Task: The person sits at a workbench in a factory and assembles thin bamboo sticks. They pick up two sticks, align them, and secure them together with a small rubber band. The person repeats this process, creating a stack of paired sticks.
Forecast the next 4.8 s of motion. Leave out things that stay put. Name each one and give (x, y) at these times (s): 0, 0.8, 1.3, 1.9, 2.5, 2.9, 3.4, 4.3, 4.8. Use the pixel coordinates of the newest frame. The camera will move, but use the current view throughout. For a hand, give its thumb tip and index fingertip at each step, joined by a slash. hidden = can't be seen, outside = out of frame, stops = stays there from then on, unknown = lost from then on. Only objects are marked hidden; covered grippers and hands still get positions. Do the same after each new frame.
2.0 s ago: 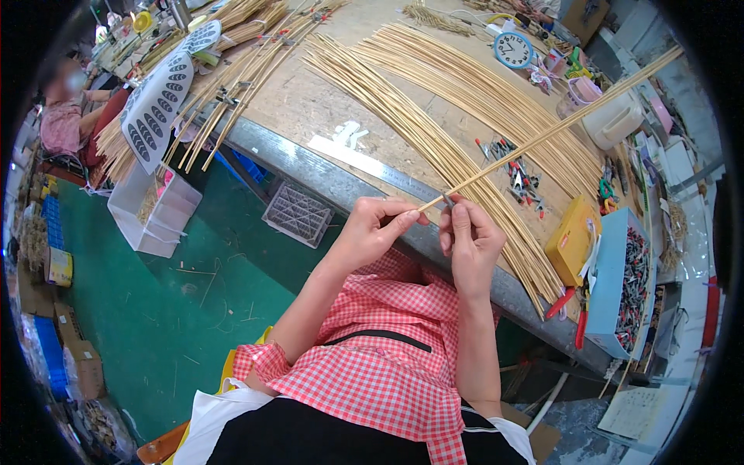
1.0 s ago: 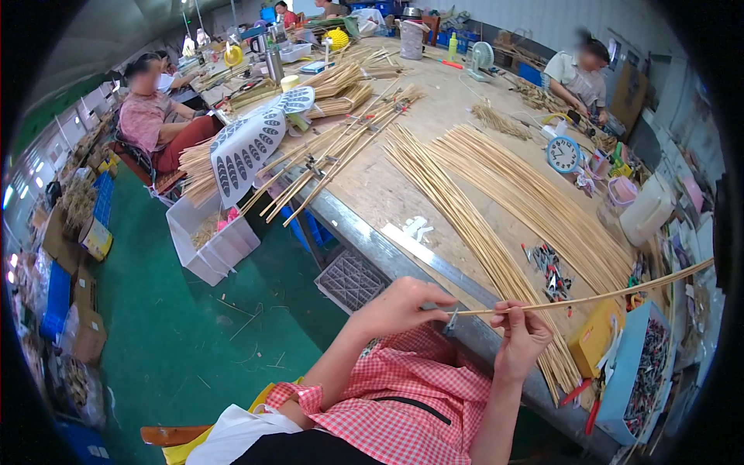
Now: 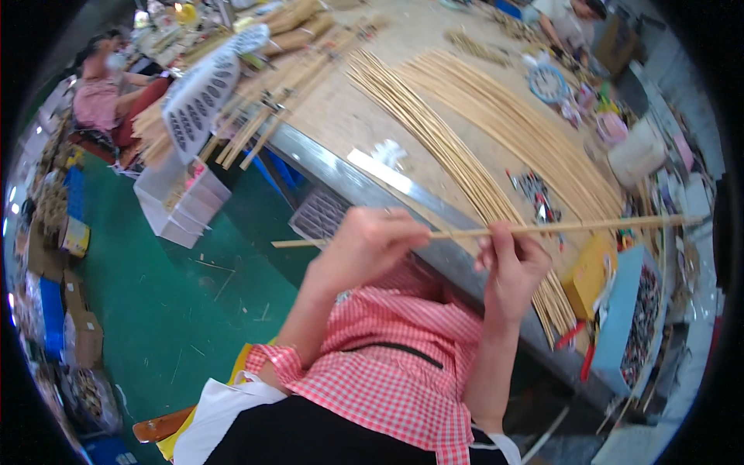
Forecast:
pair of bamboo sticks: (488, 232) (490, 213) (479, 200) (470, 207) (474, 221) (473, 214) (476, 226) (471, 236) (464, 257)
small metal clip: (323, 245) (321, 254) (320, 259) (316, 261) (318, 262) (319, 259) (322, 260) (304, 267) (306, 236)
small metal clip: hidden hidden (545, 227) (469, 238) (456, 240) (450, 237) (450, 240) (447, 254) (419, 264)
left hand: (419, 242)/(424, 233) (421, 234)/(421, 241) (424, 223)/(428, 226) (433, 225)/(434, 221) (441, 233)/(443, 230) (432, 229)/(434, 223) (435, 234)/(438, 234) (439, 245)/(442, 239) (428, 243)/(434, 228)
right hand: (496, 226)/(491, 223) (494, 221)/(489, 213) (547, 241)/(550, 228) (470, 247)/(466, 230) (456, 253)/(451, 237) (452, 252)/(451, 235) (450, 252)/(449, 236) (487, 248)/(488, 233) (463, 254)/(459, 251)

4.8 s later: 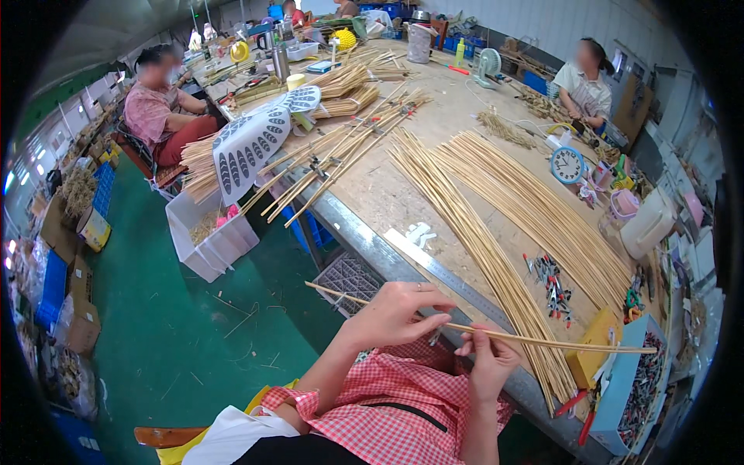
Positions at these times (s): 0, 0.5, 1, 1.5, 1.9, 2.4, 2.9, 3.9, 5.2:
pair of bamboo sticks: (477, 331) (490, 329) (477, 340) (469, 348) (452, 319) (446, 317) (440, 313) (440, 306) (468, 325)
small metal clip: (338, 301) (354, 337) (332, 337) (346, 342) (323, 321) (312, 316) (306, 313) (314, 319) hidden
small metal clip: (436, 336) hidden hidden hidden (372, 325) (365, 322) (362, 319) (365, 319) (434, 330)
red-tipped metal clip: hidden hidden hidden hidden hidden hidden hidden (473, 314) (573, 350)
left hand: (446, 318)/(453, 305) (458, 337)/(471, 327) (460, 347)/(466, 337) (464, 353)/(464, 356) (460, 324)/(461, 325) (460, 320)/(459, 319) (456, 317)/(457, 313) (453, 307)/(454, 303) (406, 273)/(412, 267)
right hand: (476, 329)/(473, 326) (426, 340)/(429, 333) (525, 333)/(520, 332) (480, 346)/(482, 343) (553, 299)/(553, 292) (566, 305)/(567, 298) (499, 337)/(496, 325) (474, 323)/(472, 303) (600, 338)/(592, 331)

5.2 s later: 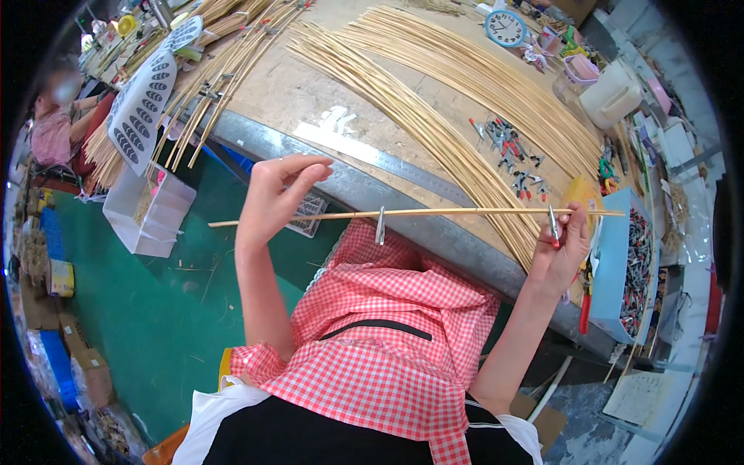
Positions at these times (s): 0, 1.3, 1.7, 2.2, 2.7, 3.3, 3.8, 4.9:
pair of bamboo sticks: (418, 212) (385, 228) (388, 223) (394, 220) (404, 225) (426, 243) (422, 246) (399, 167)
small metal clip: hidden (221, 253) (223, 255) (234, 253) (239, 249) (253, 260) (253, 267) hidden
red-tipped metal clip: (553, 227) (490, 219) (462, 222) (448, 224) (449, 227) (449, 260) (453, 261) hidden
left hand: (321, 170)/(328, 161) (421, 228)/(422, 218) (418, 225)/(417, 216) (416, 223)/(419, 212) (422, 229)/(424, 220) (433, 249)/(441, 241) (434, 251)/(440, 242) (256, 166)/(252, 161)
right hand: (585, 212)/(573, 204) (481, 222)/(472, 219) (454, 230)/(447, 217) (439, 232)/(434, 214) (444, 233)/(441, 226) (462, 241)/(461, 234) (469, 238)/(466, 236) (601, 233)/(594, 219)

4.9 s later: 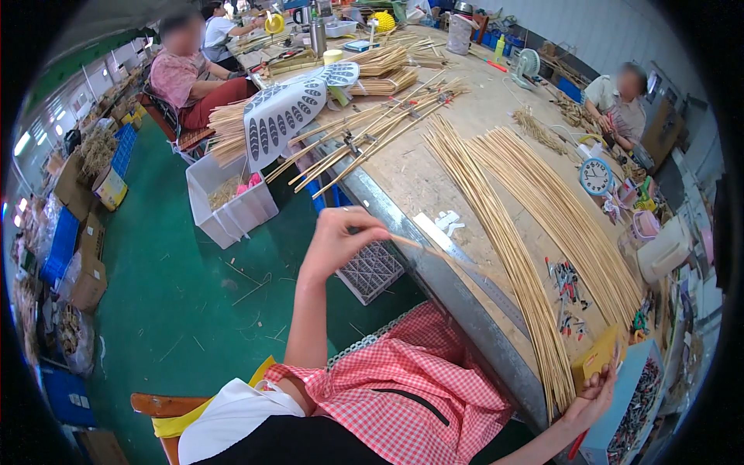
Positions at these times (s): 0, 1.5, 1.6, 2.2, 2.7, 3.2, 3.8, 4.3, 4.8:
pair of bamboo sticks: (494, 282) (671, 391) stops
thin bamboo stick: hidden hidden hidden hidden (556, 216) (475, 244) (480, 251) (448, 256) (435, 245)
left hand: (384, 232)/(382, 226) (477, 303)/(487, 279) (476, 303)/(490, 282) (477, 303)/(487, 287) (475, 301)/(484, 286) (481, 300)/(486, 287) (482, 299)/(489, 287) (456, 263)/(462, 260) (440, 249)/(447, 247)
right hand: (616, 375)/(614, 363) (597, 296)/(596, 294) (598, 296)/(596, 293) (610, 286)/(609, 282) (588, 320)/(590, 320) (508, 333)/(510, 334) (508, 336)/(509, 336) (479, 352)/(479, 352) (476, 355)/(475, 354)

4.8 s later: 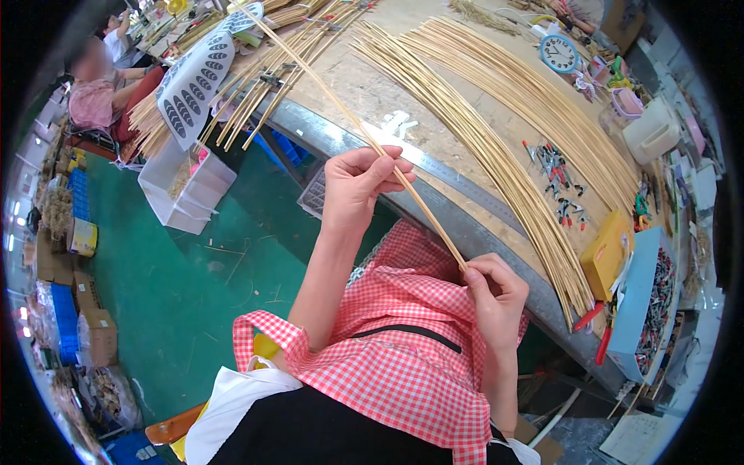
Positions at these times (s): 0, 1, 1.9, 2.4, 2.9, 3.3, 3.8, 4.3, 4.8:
thin bamboo stick: (381, 153) (387, 162) (379, 165) stops
thin bamboo stick: hidden hidden hidden hidden (495, 104) (484, 117) (455, 125) (441, 136) (435, 142)
left hand: (388, 156)/(397, 152) (383, 153)/(394, 145) (379, 157)/(387, 153) stops
right hand: (468, 270)/(467, 269) (482, 268)/(483, 263) (528, 230)/(529, 226) (549, 234)/(551, 231) (531, 216)/(533, 202) (522, 210)/(523, 180) (504, 232)/(504, 209) (495, 230)/(493, 215) (494, 232)/(495, 213)

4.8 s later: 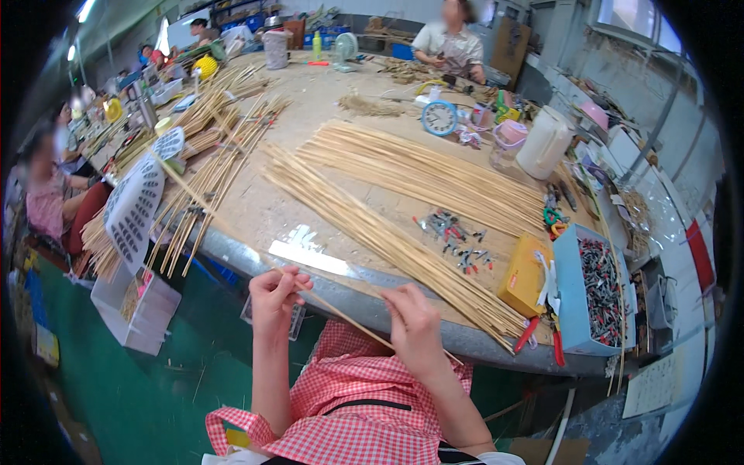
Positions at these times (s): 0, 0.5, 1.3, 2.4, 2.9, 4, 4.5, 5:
thin bamboo stick: (288, 279) (288, 271) (293, 264) (347, 283) (450, 205) (433, 167) (415, 158) (467, 168)
thin bamboo stick: (325, 250) (315, 248) (294, 264) (348, 283) (453, 203) (435, 167) (419, 158) (469, 169)
left hand: (288, 272)/(294, 268) (294, 272)/(302, 267) (311, 278)/(319, 273) (341, 291)/(347, 279) (411, 294)/(415, 283) (382, 287)/(385, 273) (374, 288)/(376, 278) (373, 269)/(375, 263)
right hand: (394, 306)/(388, 291) (384, 312)/(377, 303) (375, 323)/(369, 314) (378, 328)/(378, 327) (420, 259)/(419, 254) (388, 275)/(388, 268) (383, 274)/(381, 271) (393, 238)/(394, 242)

